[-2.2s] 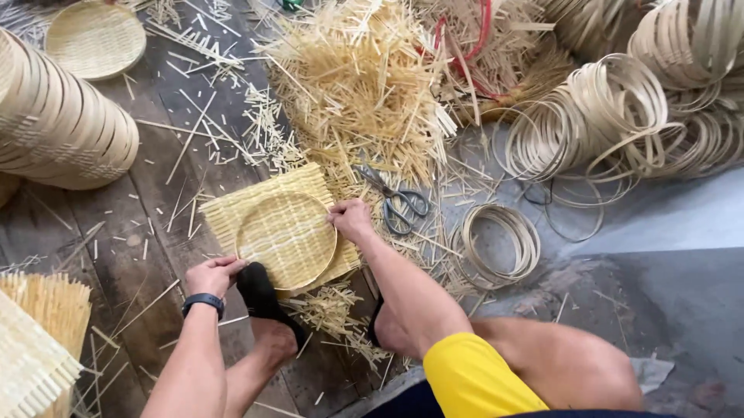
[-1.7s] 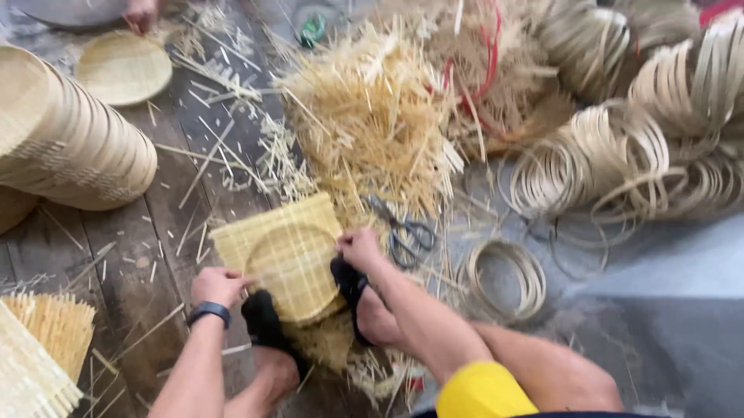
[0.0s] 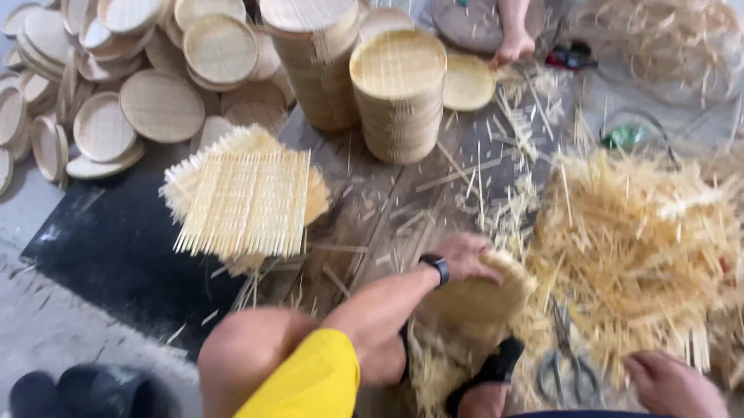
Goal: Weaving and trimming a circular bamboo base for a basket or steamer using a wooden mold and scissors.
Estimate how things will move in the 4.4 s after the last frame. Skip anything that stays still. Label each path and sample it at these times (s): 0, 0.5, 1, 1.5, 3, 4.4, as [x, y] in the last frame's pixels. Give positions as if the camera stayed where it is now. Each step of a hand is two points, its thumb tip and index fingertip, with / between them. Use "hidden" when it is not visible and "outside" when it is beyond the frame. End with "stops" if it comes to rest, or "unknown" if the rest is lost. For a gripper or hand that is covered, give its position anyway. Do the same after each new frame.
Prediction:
woven bamboo mat with round rim: [467, 334] [467, 334] [472, 313] [502, 304] [492, 311] [481, 314]
round wooden mold with handle: [477, 293] [453, 291] [461, 302] [469, 307] [468, 322] [464, 319]
large metal scissors: [565, 358] [565, 358] [565, 358] [544, 362] [529, 343] [526, 339]
left hand: [499, 282]/[476, 258] [418, 332]/[436, 309] [465, 324]/[451, 264] [464, 339]/[480, 283] [456, 336]/[465, 287] [461, 352]/[475, 301]

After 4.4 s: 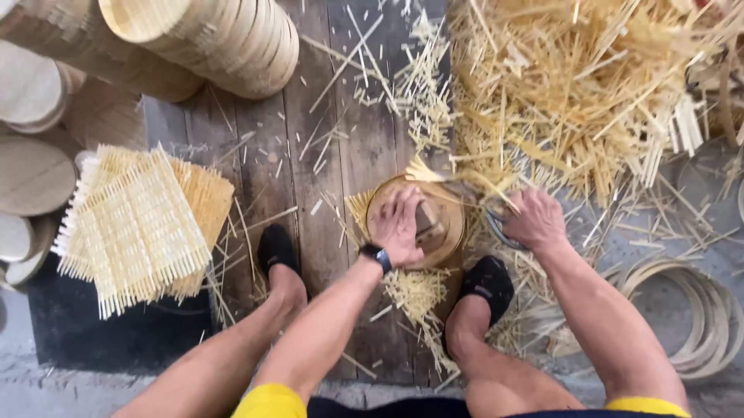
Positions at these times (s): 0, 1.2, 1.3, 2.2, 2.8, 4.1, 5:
woven bamboo mat with round rim: [413, 221] [412, 214] [411, 215] [408, 225] [412, 230] [412, 235] [408, 201]
round wooden mold with handle: [417, 222] [415, 218] [414, 217] [409, 228] [411, 234] [411, 237] [419, 215]
large metal scissors: [488, 207] [477, 202] [484, 203] [494, 204] [544, 187] [538, 195] [538, 195]
left hand: [431, 251]/[419, 197] [443, 226]/[406, 186] [441, 233]/[411, 185] [420, 268]/[433, 220] [424, 208]/[425, 194] [377, 219]/[371, 218] [387, 220]/[387, 220]
right hand: [506, 211]/[512, 176] [485, 214]/[507, 194] [505, 206]/[517, 204] [513, 216]/[527, 215] [526, 208]/[580, 204] [456, 242]/[460, 243] [453, 230]/[467, 206]

